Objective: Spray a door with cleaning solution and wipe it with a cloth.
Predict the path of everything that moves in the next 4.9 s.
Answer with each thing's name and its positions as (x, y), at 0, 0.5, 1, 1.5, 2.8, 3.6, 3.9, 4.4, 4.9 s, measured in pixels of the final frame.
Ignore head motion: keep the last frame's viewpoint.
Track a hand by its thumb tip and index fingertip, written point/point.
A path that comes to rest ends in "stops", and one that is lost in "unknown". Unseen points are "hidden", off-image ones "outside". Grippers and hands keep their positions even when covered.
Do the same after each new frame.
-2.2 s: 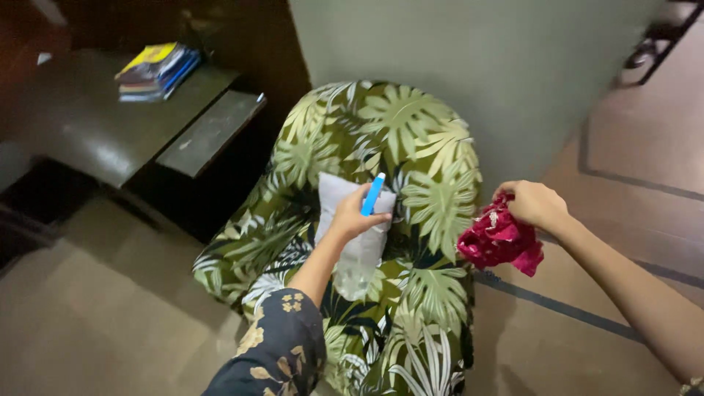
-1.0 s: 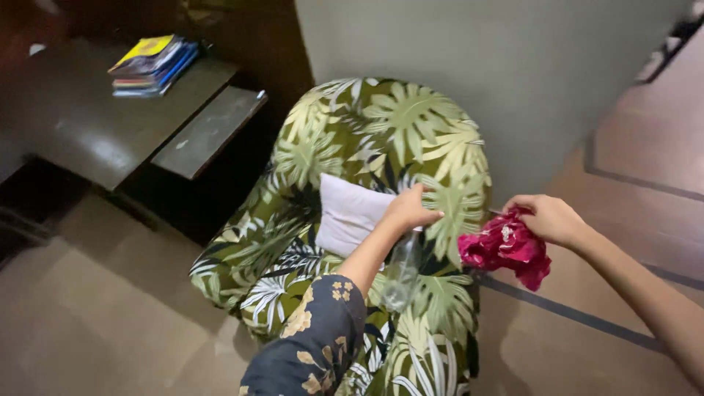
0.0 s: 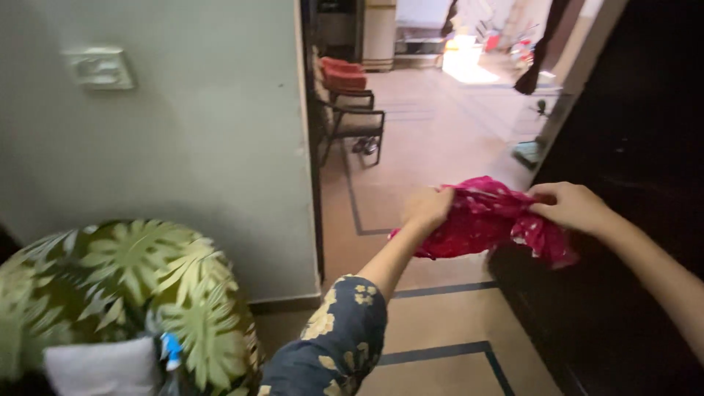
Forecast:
pink patterned cloth: (484, 218) (563, 196) (660, 152) outside outside outside outside outside outside
left hand: (446, 190)/(436, 198) (557, 195)/(558, 185) (656, 146)/(653, 136) outside outside outside outside outside outside
right hand: (530, 210)/(525, 200) (702, 168)/(685, 169) outside outside outside outside outside outside outside

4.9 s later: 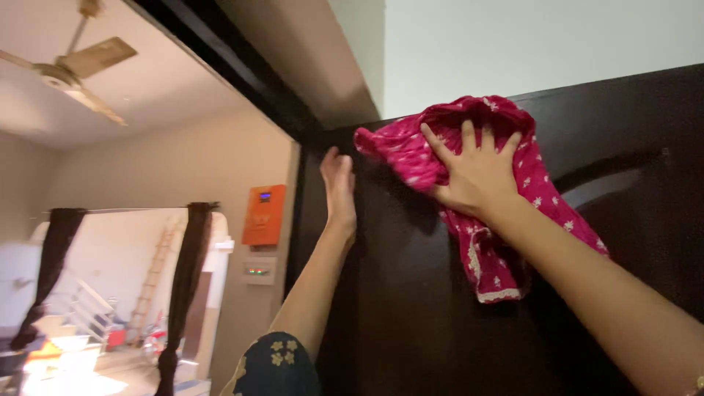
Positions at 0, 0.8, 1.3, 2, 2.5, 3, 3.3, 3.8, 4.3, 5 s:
pink patterned cloth: (479, 176) (451, 239) (392, 181) (422, 247) (433, 354) (496, 247) (546, 175) (671, 136) (608, 151) (637, 161)
left hand: (346, 160)/(335, 149) (371, 188)/(340, 165) (315, 173)/(318, 157) (351, 247)/(334, 207) (341, 301)/(326, 255) (414, 275)/(395, 225) (451, 200)/(412, 165) (508, 169)/(451, 138) (483, 176)/(442, 148) (557, 170)/(527, 135)
right hand: (418, 188)/(423, 127) (411, 241)/(401, 223) (331, 181)/(365, 171) (383, 269)/(371, 233) (393, 380)/(373, 323) (466, 265)/(434, 220) (532, 181)/(525, 132) (616, 142)/(648, 126) (582, 155)/(576, 112) (609, 163)/(608, 119)

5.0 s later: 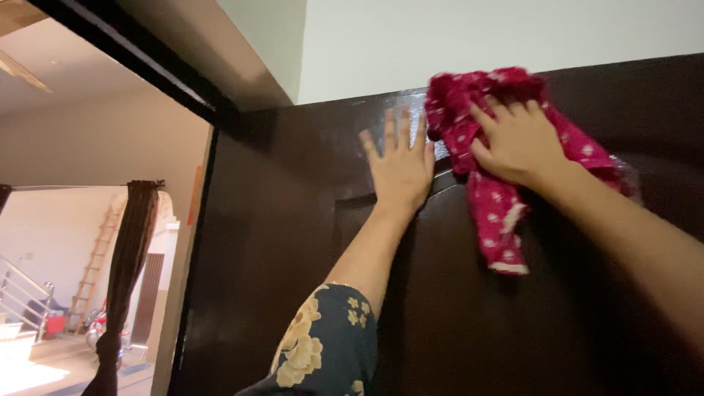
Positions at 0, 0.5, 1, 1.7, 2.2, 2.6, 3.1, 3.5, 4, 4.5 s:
pink patterned cloth: (500, 143) outside outside outside outside outside outside outside outside outside
left hand: (436, 148)/(412, 115) (642, 136)/(607, 90) (665, 110)/(610, 67) (696, 126)/(644, 80) outside outside/(672, 90) outside/(646, 102) outside/(656, 110) outside outside
right hand: (478, 143)/(481, 104) outside outside outside outside outside outside outside outside outside

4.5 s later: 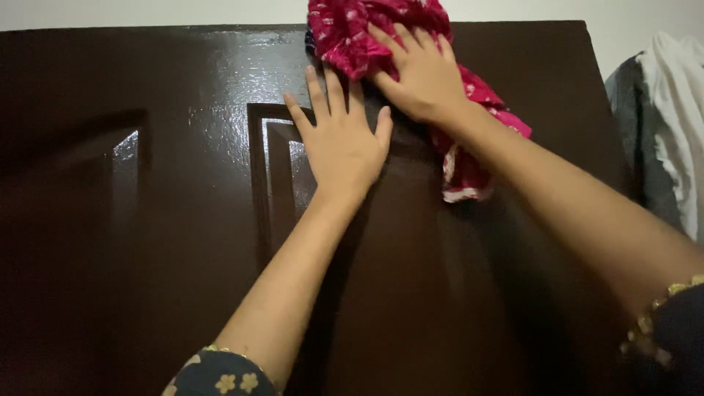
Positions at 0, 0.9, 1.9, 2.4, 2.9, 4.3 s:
pink patterned cloth: (407, 72) (455, 108) (532, 159) (219, 125) (348, 199) (368, 307)
left hand: (386, 112)/(349, 67) (383, 107)/(348, 65) (355, 132)/(334, 85) (153, 167)/(131, 117) (167, 169)/(121, 112) (299, 239)/(273, 187)
right hand: (372, 77)/(385, 28) (424, 116)/(453, 85) (446, 177)/(473, 132) (170, 163)/(188, 103) (345, 186)/(331, 150) (346, 349)/(312, 299)

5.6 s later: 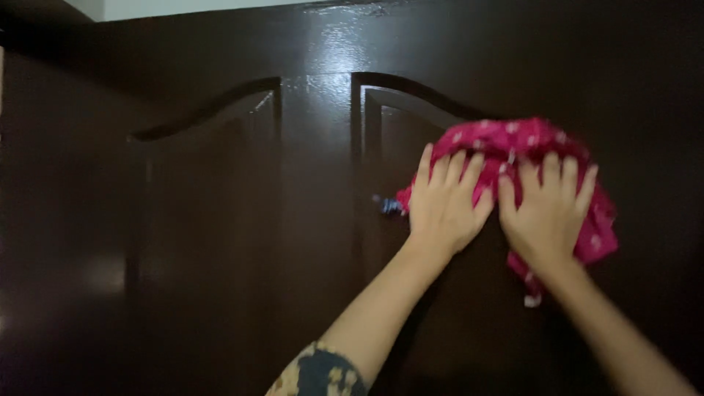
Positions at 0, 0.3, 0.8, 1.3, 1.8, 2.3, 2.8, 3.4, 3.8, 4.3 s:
pink patterned cloth: (512, 176) (572, 91) (611, 210) (609, 232) (636, 72) (626, 141) (596, 271) (552, 243) (587, 194) (547, 369)
left hand: (490, 189)/(479, 152) (553, 115)/(536, 75) (588, 233)/(581, 197) (585, 257)/(578, 220) (611, 92)/(604, 47) (608, 158)/(592, 120) (577, 301)/(565, 263) (527, 268)/(509, 229) (565, 230)/(536, 185) (520, 392)/(493, 354)
right hand: (506, 181)/(527, 164) (558, 95)/(581, 74) (596, 223)/(612, 196) (594, 248)/(617, 226) (617, 81)/(644, 71) (620, 150)/(641, 137) (586, 300)/(612, 286) (537, 257)/(562, 235) (577, 218)/(602, 202) outside/(550, 385)

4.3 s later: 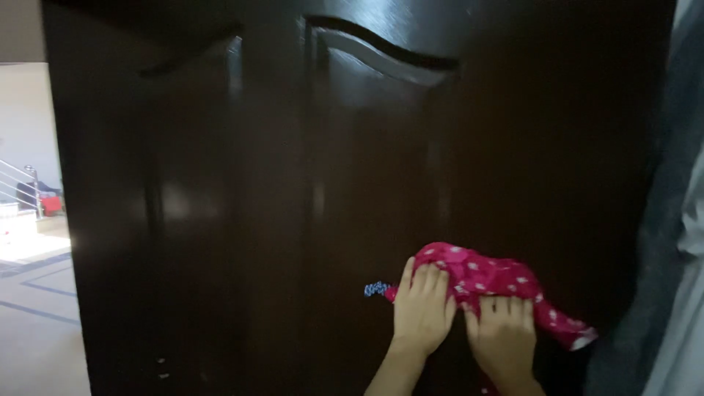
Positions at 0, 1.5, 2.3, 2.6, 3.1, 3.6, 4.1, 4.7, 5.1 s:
pink patterned cloth: (484, 284) (381, 288) (332, 159) (349, 110) (324, 179) (282, 231) (265, 104) (238, 171) (199, 143)
left hand: (455, 294)/(443, 268) (351, 292)/(346, 266) (302, 162)/(291, 140) (311, 125)/(301, 100) (301, 181)/(301, 158) (251, 238)/(255, 216) (235, 122)/(228, 96) (205, 179)/(205, 154) (163, 153)/(164, 128)
right hand: (468, 305)/(488, 299) (364, 311)/(383, 301) (305, 172)/(315, 146) (322, 139)/(330, 100) (312, 194)/(332, 182) (272, 250)/(283, 228) (249, 116)/(257, 90) (222, 185)/(232, 163) (184, 158)/(182, 131)

